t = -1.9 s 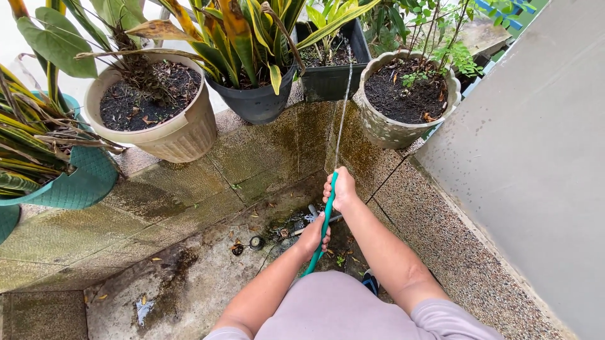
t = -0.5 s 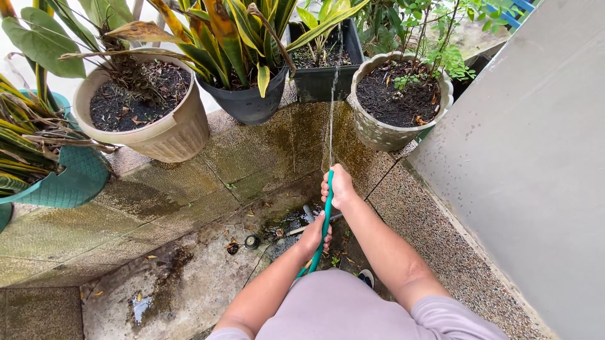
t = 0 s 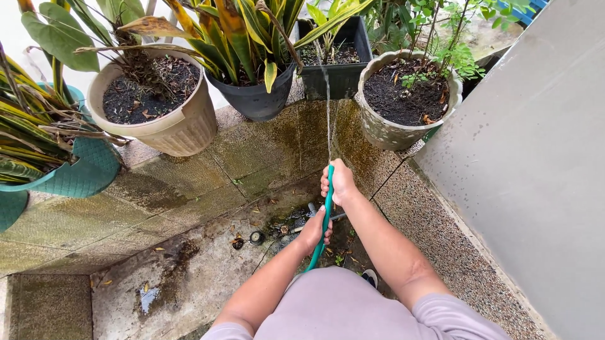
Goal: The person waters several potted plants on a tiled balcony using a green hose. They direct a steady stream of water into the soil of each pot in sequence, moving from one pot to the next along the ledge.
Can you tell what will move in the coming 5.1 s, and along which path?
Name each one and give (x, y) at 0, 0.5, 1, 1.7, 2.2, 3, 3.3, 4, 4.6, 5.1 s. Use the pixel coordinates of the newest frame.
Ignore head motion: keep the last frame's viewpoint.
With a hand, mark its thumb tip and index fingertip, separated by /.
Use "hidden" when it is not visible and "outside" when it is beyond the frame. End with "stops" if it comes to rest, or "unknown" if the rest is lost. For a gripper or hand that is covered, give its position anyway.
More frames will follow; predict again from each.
green garden hose: (328, 205) (334, 194) (337, 191) (341, 186) (343, 184) (337, 192) (338, 195) (328, 206) (322, 210) (323, 211)
left hand: (324, 206)/(332, 226) (330, 189)/(338, 210) (333, 188)/(340, 210) (336, 183)/(343, 205) (339, 181)/(344, 202) (333, 191)/(340, 213) (333, 195)/(341, 216) (324, 208)/(334, 228) (318, 213)/(329, 232) (319, 213)/(330, 233)
right hand: (331, 161)/(325, 174) (344, 144)/(335, 158) (350, 142)/(342, 156) (357, 137)/(347, 150) (359, 135)/(350, 149) (346, 145)/(339, 159) (344, 148)/(337, 162) (329, 162)/(324, 175) (320, 167)/(315, 180) (320, 169)/(316, 181)

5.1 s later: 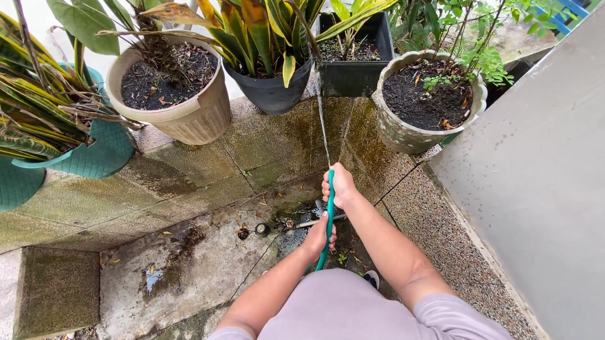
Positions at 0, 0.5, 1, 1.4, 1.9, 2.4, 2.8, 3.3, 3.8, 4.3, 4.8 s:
green garden hose: (330, 209) (331, 209) (334, 209) (335, 205) (335, 202) (332, 201) (331, 199) (332, 188) (332, 173) (333, 162) (334, 159)
left hand: (326, 211)/(336, 232) (328, 212)/(337, 233) (331, 211)/(339, 232) (332, 208)/(340, 228) (330, 204)/(340, 224) (328, 204)/(337, 224) (326, 201)/(335, 222) (328, 189)/(336, 210) (327, 173)/(335, 194) (328, 162)/(336, 184) (328, 159)/(336, 181)
right hand: (331, 166)/(326, 178) (332, 167)/(328, 179) (337, 166)/(332, 178) (337, 163)/(332, 175) (338, 159)/(332, 171) (336, 158)/(330, 170) (337, 156)/(330, 168) (342, 143)/(334, 155) (346, 123)/(336, 137) (348, 111)/(339, 124) (347, 107)/(338, 121)

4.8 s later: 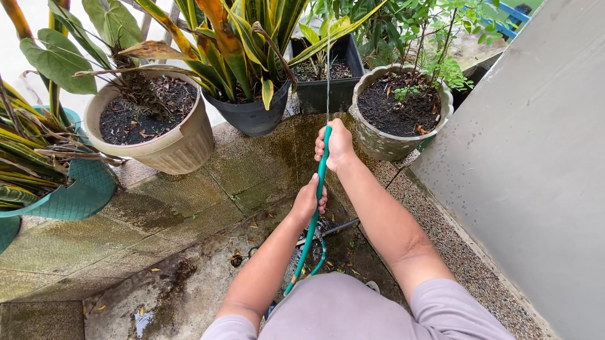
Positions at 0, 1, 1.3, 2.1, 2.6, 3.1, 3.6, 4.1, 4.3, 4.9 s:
green garden hose: (321, 173) (315, 201) (316, 210) (318, 219) (315, 219) (313, 220) stops
left hand: (315, 173)/(326, 193) (312, 204)/(323, 223) (312, 213)/(324, 231) (316, 221)/(329, 240) (312, 221)/(325, 240) (311, 223)/(325, 242) (309, 224)/(322, 243) stops
right hand: (328, 122)/(321, 135) (313, 158)/(308, 169) (312, 167)/(308, 178) (308, 178)/(307, 190) (305, 177)/(304, 190) (301, 181)/(301, 193) stops

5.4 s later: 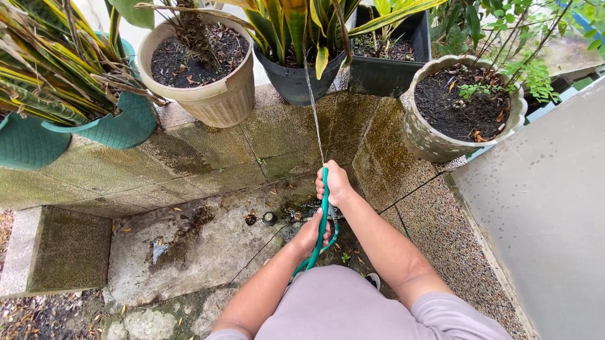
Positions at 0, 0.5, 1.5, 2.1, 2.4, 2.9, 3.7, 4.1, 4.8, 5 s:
green garden hose: (324, 206) (315, 207) (313, 206) (315, 207) (315, 205) (314, 196) (309, 194) (307, 196) (300, 190) (300, 193)
left hand: (323, 208)/(331, 229) (312, 210)/(322, 231) (309, 209)/(319, 230) (312, 209)/(320, 231) (311, 206)/(320, 227) (310, 197)/(321, 218) (305, 195)/(317, 214) (304, 198)/(316, 217) (297, 192)/(309, 209) (297, 194)/(310, 211)
right hand: (324, 164)/(319, 176) (313, 166)/(309, 178) (312, 166)/(307, 177) (317, 167)/(312, 177) (318, 162)/(312, 173) (318, 152)/(311, 165) (308, 147)/(303, 161) (305, 150)/(301, 163) (293, 144)/(289, 159) (293, 147)/(289, 162)

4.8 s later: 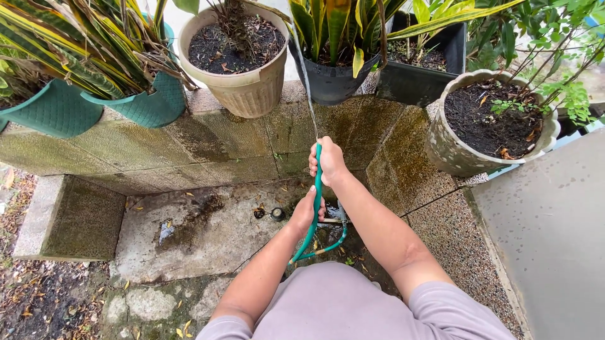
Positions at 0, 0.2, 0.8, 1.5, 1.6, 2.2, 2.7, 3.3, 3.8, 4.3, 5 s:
green garden hose: (318, 185) (318, 188) (314, 188) (322, 196) (324, 197) (323, 200) (320, 197) (305, 184) (288, 182) (293, 181) (322, 186)
left hand: (314, 187)/(325, 205) (314, 189)/(325, 207) (311, 189)/(321, 207) (318, 198)/(327, 218) (319, 200)/(327, 221) (318, 203)/(327, 223) (316, 199)/(325, 220) (302, 186)/(309, 206) (286, 184)/(290, 204) (290, 184)/(295, 205) (318, 188)/(324, 209)
right hand: (317, 139)/(312, 153) (316, 142)/(312, 156) (311, 143)/(306, 157) (326, 153)/(320, 165) (327, 155)/(322, 167) (327, 159)/(320, 170) (324, 155)/(318, 167) (312, 141)/(305, 153) (299, 140)/(290, 151) (305, 140)/(296, 150) (329, 143)/(321, 155)

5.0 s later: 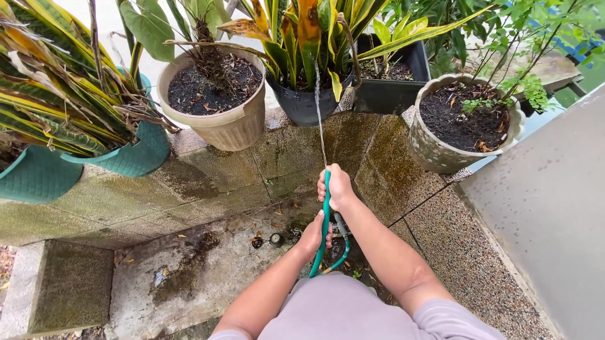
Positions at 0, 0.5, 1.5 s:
left hand: (323, 211)/(333, 231) (316, 202)/(327, 220) (311, 206)/(319, 228)
right hand: (326, 166)/(321, 178) (321, 154)/(316, 167) (322, 163)/(317, 175)

